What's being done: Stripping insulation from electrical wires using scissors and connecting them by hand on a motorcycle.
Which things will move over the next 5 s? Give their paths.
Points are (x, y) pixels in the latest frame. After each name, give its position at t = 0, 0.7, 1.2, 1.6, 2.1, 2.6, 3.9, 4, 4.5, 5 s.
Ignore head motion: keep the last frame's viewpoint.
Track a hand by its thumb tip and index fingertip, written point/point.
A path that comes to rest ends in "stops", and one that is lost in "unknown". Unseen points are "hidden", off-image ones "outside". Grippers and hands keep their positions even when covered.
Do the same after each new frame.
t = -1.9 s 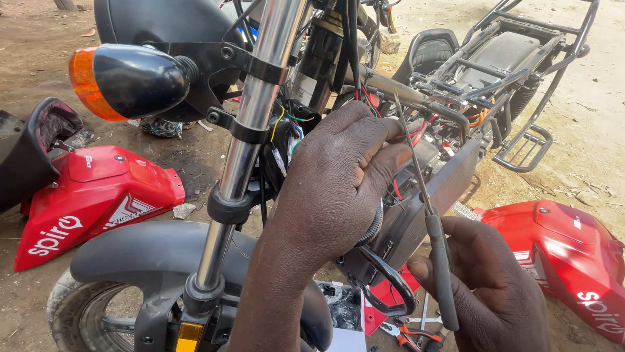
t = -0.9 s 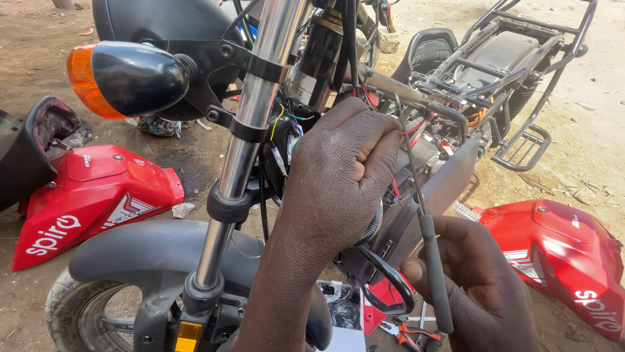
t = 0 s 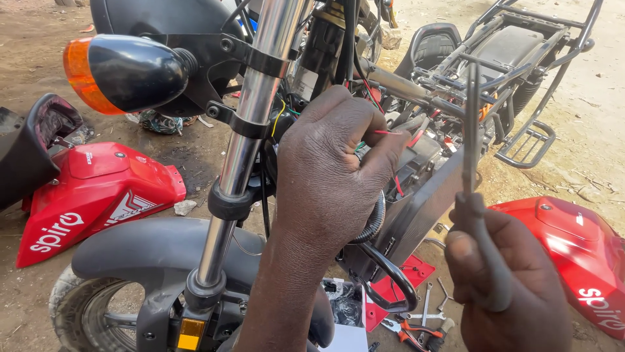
grey-handled scissors: (470, 191) (465, 185) (400, 165) hidden hidden hidden hidden hidden hidden hidden
red electrical wire: (378, 108) (385, 102) (334, 117) (325, 124) (325, 138) (348, 99) (349, 110) (350, 109) (359, 107) (355, 106)
green electrical wire: hidden hidden (326, 177) (326, 177) (330, 158) (327, 134) (348, 137) (347, 127) (347, 135) (349, 142)
left hand: (409, 134)/(380, 147) (376, 129)/(383, 129) (294, 137)/(286, 140) (292, 137)/(285, 121) (308, 142)/(317, 149) (324, 139)/(329, 130) (332, 146)/(344, 138) (332, 146)/(344, 137) (342, 151)/(341, 144) (345, 151)/(343, 143)
right hand: (464, 244)/(454, 225) (486, 209)/(485, 193) (440, 112)/(429, 109) (333, 124)/(336, 118) (334, 137)/(334, 132) (342, 127)/(341, 127) (356, 149)/(349, 154) (347, 147)/(347, 145) (349, 148)/(353, 142) (357, 146)/(360, 156)

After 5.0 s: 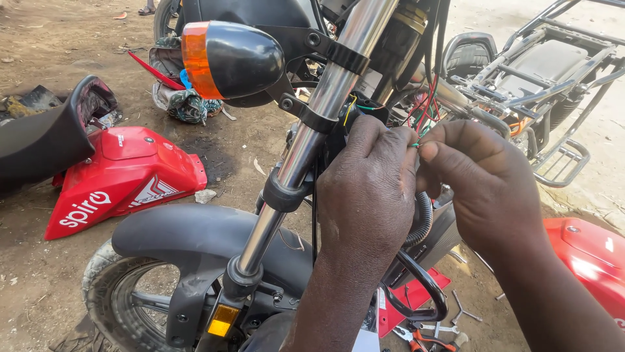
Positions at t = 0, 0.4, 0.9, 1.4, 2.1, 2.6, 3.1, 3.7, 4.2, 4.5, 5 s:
green electrical wire: (417, 142) (417, 144) (420, 125) (417, 126) (422, 133) (418, 128) (418, 128) (416, 137) (419, 134) (417, 134) (413, 136)
left hand: (415, 150)/(412, 142) (406, 160)/(407, 163) (402, 146)/(420, 152) (409, 147)/(418, 149) (401, 157)/(413, 149) (400, 149)/(407, 140) (399, 149)/(410, 145) (400, 149)/(410, 146) (400, 150)/(408, 155) (399, 147)/(409, 150) (395, 147)/(409, 148)
right hand: (424, 147)/(424, 157) (432, 154)/(435, 154) (417, 154)/(424, 157) (422, 157)/(427, 161) (423, 153)/(428, 159) (416, 152)/(422, 154) (410, 159)/(423, 156) (407, 159)/(419, 154) (424, 153)/(424, 152) (412, 153)/(417, 154) (411, 150)/(419, 150)

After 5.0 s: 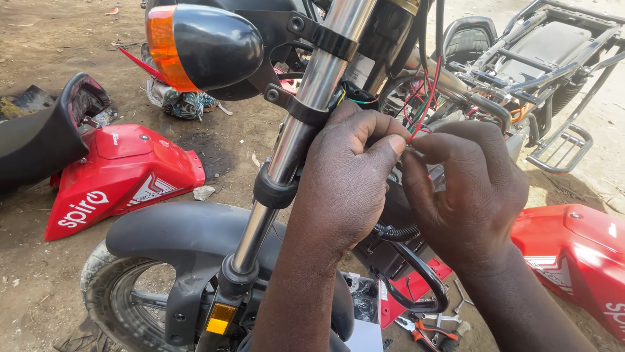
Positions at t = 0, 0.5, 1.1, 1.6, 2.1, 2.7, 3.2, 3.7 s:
green electrical wire: (412, 129) (408, 144) (424, 118) (423, 114) (420, 106) (417, 117) (420, 115) (421, 121)
left hand: (393, 141)/(408, 141) (392, 142)/(413, 140) (399, 154)/(419, 142) (408, 138)/(409, 160) (400, 160)/(416, 148) (402, 149)/(409, 147) (399, 152)/(408, 146) (391, 158)/(405, 150)
right hand: (411, 144)/(419, 144) (425, 144)/(418, 149) (430, 147)/(424, 151) (426, 145)/(423, 159) (427, 165)/(415, 155) (416, 153)/(417, 152) (417, 170)/(424, 136) (417, 168)/(414, 178)

